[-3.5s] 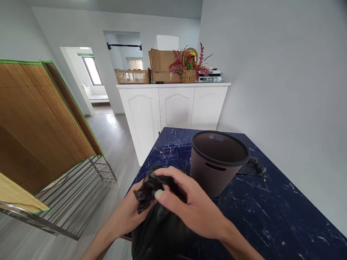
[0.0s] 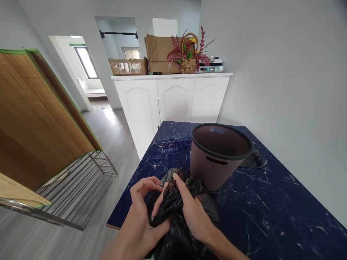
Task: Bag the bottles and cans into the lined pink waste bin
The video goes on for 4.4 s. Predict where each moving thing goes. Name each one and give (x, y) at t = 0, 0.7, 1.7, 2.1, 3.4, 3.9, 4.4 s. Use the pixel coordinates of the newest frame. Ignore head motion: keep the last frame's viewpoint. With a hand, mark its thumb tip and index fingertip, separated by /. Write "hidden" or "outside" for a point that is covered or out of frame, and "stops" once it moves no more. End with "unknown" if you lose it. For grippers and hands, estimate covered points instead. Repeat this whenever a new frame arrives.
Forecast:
black trash bag filled with bottles and cans: (179, 217) (176, 216) (166, 214) (164, 212) (168, 211) (233, 227) (333, 189)
left hand: (166, 211)/(155, 188) (162, 201)/(160, 214) (167, 181)/(168, 191) (161, 180)/(162, 192) (146, 178)/(151, 181) (146, 168)/(154, 176) (170, 170)/(173, 180)
right hand: (173, 176)/(161, 184) (177, 211)/(167, 217) (185, 199)/(173, 204) (174, 200)/(163, 199) (163, 202)/(162, 204) (256, 227)/(249, 225) outside

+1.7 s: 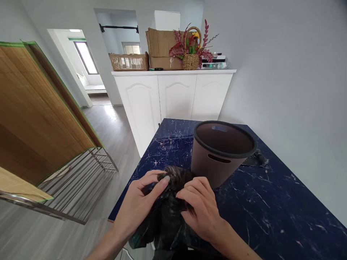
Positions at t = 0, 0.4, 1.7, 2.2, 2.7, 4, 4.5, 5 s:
black trash bag filled with bottles and cans: (168, 211) (166, 209) (170, 208) (234, 226) (333, 189) (302, 196) stops
left hand: (168, 178)/(169, 188) (162, 177)/(163, 189) (147, 175)/(152, 178) (147, 165)/(155, 173) (171, 167)/(173, 177) (180, 181)/(174, 193) stops
right hand: (187, 196)/(175, 201) (176, 197)/(164, 196) (164, 199)/(163, 201) (260, 226)/(252, 223) outside (226, 201)/(223, 207) stops

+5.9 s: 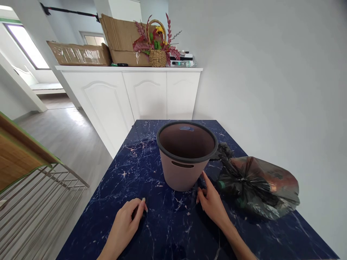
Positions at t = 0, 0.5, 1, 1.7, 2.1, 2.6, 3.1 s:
pink waste bin: (185, 155) (176, 156) stops
empty black bin liner: (222, 152) (222, 152) (216, 151) (204, 189) (193, 240) (199, 213) (218, 249)
left hand: (146, 201)/(145, 214) (147, 202)/(146, 215) (146, 202)/(146, 215) (146, 205)/(145, 217) (158, 222)/(158, 198) outside (172, 221)/(166, 232)
right hand: (198, 186)/(203, 171) (194, 183)/(190, 164) (198, 164)/(199, 159) (197, 211)/(189, 203) (218, 244)/(200, 230) (216, 209)/(209, 196) (219, 215)/(208, 200)

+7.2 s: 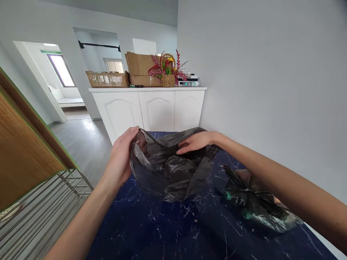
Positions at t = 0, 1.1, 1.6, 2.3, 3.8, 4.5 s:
pink waste bin: (176, 177) (176, 177) (176, 177) (176, 177) hidden (239, 144)
empty black bin liner: (172, 165) (183, 153) (184, 165) (183, 169) hidden (240, 144)
left hand: (143, 127)/(136, 141) (160, 153)/(159, 151) (159, 191)/(159, 184) (189, 156)/(175, 157) (150, 173)/(148, 173) (151, 203)/(151, 186)

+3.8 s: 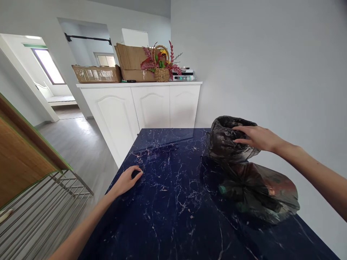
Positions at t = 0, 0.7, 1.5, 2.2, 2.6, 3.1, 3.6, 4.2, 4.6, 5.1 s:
left hand: (144, 172)/(142, 172) (145, 203)/(146, 186) stops

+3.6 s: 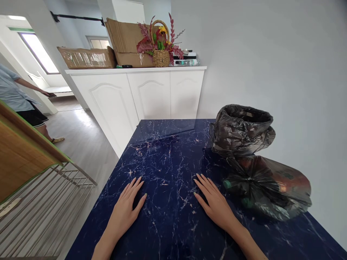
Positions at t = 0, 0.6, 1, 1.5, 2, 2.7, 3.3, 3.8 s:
black trash bag filled with bottles and cans: (268, 187) (268, 187) (268, 187) (266, 188) (225, 188) (185, 195) (180, 195) (174, 200)
left hand: (144, 197)/(145, 181) (145, 197)/(145, 181) (145, 197)/(145, 181) (145, 196)/(145, 181) (154, 200)/(157, 188) (149, 190)/(149, 196) (146, 185)/(148, 185) (116, 213)/(123, 200)
right hand: (195, 195)/(193, 179) (195, 195)/(193, 178) (211, 197)/(205, 184) (256, 184)/(250, 175) (203, 191)/(200, 188) (198, 187)/(196, 187) (195, 212)/(186, 204) (181, 213)/(182, 217)

